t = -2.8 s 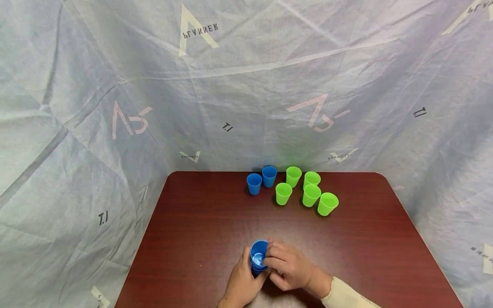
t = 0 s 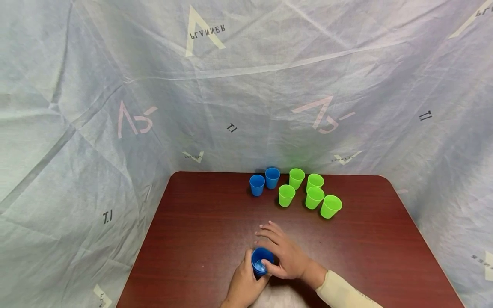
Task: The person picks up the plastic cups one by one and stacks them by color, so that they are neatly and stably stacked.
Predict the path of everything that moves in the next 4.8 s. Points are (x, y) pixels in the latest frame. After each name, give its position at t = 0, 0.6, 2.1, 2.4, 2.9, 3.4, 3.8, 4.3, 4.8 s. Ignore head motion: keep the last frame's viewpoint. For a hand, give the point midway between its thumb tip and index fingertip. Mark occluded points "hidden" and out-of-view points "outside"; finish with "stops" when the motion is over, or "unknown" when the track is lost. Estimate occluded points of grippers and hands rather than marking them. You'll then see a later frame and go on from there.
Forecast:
right hand: (258, 253) (256, 235) (250, 208) (250, 201) (250, 194) (249, 190) stops

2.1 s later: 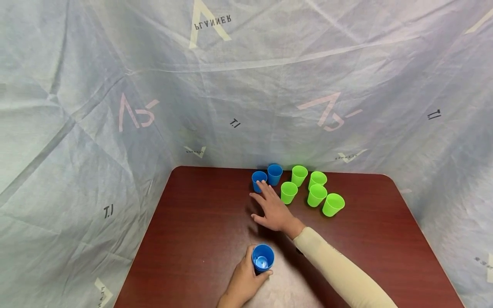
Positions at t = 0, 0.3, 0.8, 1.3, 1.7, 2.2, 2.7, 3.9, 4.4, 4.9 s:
blue plastic cup: (259, 180) (259, 180) (259, 180) (259, 180) (259, 180) (257, 182) (254, 187) (262, 202) (269, 216) (270, 231)
right hand: (252, 204) (252, 197) (252, 190) (251, 187) (251, 185) (255, 183) (253, 186) (258, 194) (261, 206) (260, 219)

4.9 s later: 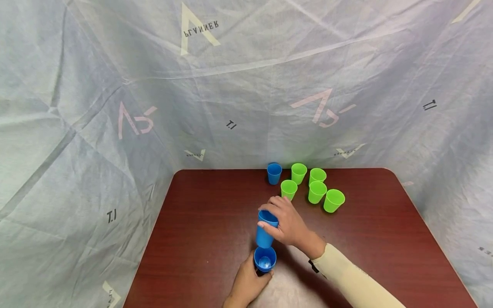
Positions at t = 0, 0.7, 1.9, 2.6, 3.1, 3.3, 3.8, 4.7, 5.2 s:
blue plastic cup: (267, 228) (266, 242) (264, 253) stops
right hand: (259, 217) (258, 233) (256, 254) (256, 261) (256, 260) (255, 259) (257, 253) (264, 222) (265, 209)

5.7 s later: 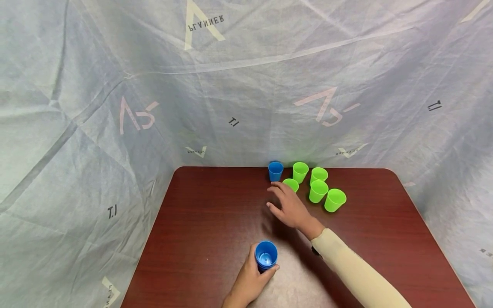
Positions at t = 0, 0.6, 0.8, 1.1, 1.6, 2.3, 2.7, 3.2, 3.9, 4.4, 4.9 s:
blue plastic cup: (275, 171) (275, 171) (275, 171) (275, 171) (275, 171) (273, 170) (271, 168) (267, 179) (263, 187) (261, 192) (267, 200)
right hand: (268, 197) (267, 190) (266, 189) (267, 183) (267, 178) (269, 174) (268, 175) (266, 182) (262, 186) (263, 185) (266, 189)

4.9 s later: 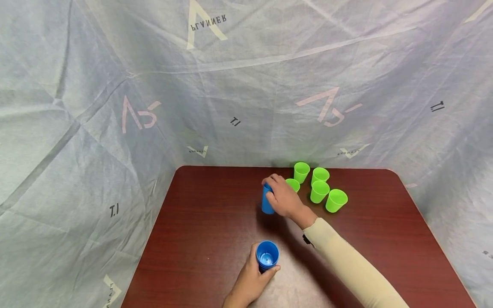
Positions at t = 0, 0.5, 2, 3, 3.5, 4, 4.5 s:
nested blue plastic cups: (267, 266) (266, 267) (267, 266) (257, 256) (250, 250) stops
blue plastic cup: (268, 199) (271, 205) (269, 233) (260, 241) (251, 236) (246, 236) (246, 236)
left hand: (273, 254) (273, 255) (273, 254) (262, 242) (256, 238) (251, 238) (249, 240)
right hand: (267, 189) (268, 193) (262, 219) (252, 243) (253, 235) (294, 208) (320, 196)

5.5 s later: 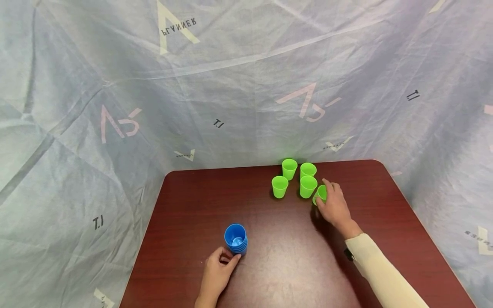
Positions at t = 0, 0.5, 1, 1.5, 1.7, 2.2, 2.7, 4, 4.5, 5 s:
green plastic cup: (320, 196) (317, 200) (309, 213) (297, 225) (294, 229) (291, 237) (290, 243) (286, 247) stops
green plastic cup: (307, 187) (307, 187) (307, 187) (307, 187) (307, 187) (307, 187) (307, 187) (308, 186) (309, 186) (312, 196)
left hand: (237, 257) (257, 266) (279, 263) (279, 250) (280, 246) (287, 241) (290, 244) (291, 250) stops
right hand: (322, 188) (320, 193) (311, 204) (295, 219) (290, 226) (283, 238) (283, 246) (307, 183) (310, 183) (311, 194)

